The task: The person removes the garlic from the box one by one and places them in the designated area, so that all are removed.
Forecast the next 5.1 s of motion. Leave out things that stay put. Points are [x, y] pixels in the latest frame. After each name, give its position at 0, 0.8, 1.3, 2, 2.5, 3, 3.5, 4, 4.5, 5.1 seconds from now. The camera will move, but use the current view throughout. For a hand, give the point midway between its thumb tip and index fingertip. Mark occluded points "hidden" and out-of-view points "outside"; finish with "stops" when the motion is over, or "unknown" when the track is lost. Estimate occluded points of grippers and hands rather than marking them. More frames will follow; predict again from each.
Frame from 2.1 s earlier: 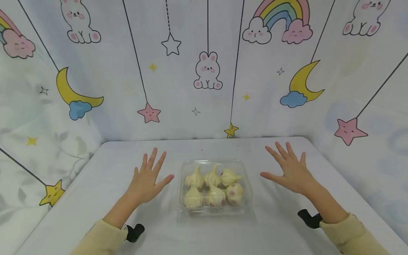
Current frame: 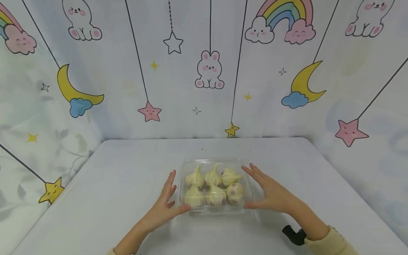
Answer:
right hand: [246, 186] [241, 192] [238, 191] [237, 189] [237, 188] [237, 185] [237, 180] [237, 177] [243, 169] [242, 158]

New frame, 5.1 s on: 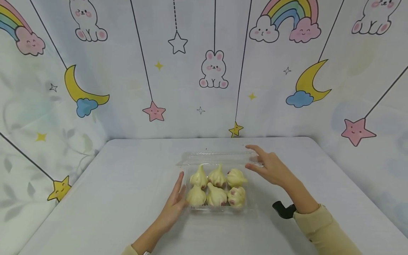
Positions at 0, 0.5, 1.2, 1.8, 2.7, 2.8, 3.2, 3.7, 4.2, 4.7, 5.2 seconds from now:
clear plastic clamshell box: [218, 180] [217, 174] [216, 166] [216, 168] [216, 175] [216, 175] stops
left hand: [187, 188] [187, 188] [187, 187] [187, 187] [186, 187] [186, 187] [188, 187] [194, 189] [195, 189] [191, 190] [191, 190]
right hand: [247, 157] [248, 148] [247, 141] [244, 145] [243, 150] [243, 150] [244, 148] [243, 148] [237, 151] [229, 157] [217, 164]

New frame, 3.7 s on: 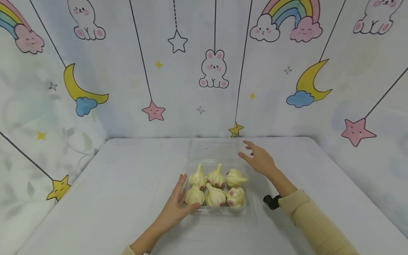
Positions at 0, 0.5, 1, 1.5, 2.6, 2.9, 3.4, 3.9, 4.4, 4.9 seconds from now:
right hand: [243, 148] [236, 151] [228, 157] [217, 164] [199, 171] [197, 173] [196, 174] [195, 173] stops

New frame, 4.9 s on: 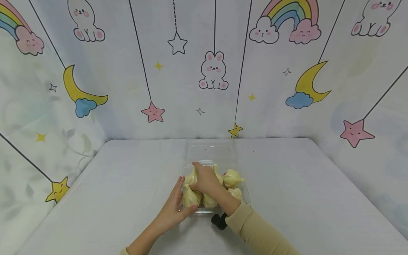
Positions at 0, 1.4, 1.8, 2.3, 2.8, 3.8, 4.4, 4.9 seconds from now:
pale garlic bulb: [192, 178] [203, 168] [209, 167] [217, 168] [228, 165] [251, 159] [258, 161] [258, 166]
right hand: [192, 175] [199, 166] [206, 165] [216, 165] [228, 163] [252, 155] [260, 158] [259, 163]

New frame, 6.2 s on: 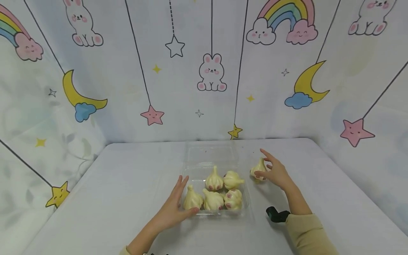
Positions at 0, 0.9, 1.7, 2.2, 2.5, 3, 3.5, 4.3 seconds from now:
right hand: [260, 161] [264, 158] [247, 160] [235, 162] [228, 164] [216, 168] [209, 173] [207, 175]

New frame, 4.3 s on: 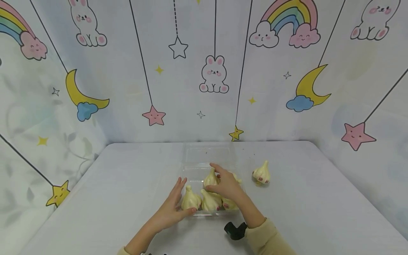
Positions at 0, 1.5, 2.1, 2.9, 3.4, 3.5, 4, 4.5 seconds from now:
pale garlic bulb: [211, 180] [205, 179] [212, 174] [223, 171] [229, 170] [231, 170] [242, 165] [256, 162]
right hand: [209, 176] [204, 176] [209, 172] [223, 169] [230, 167] [231, 166] [244, 162] [259, 158]

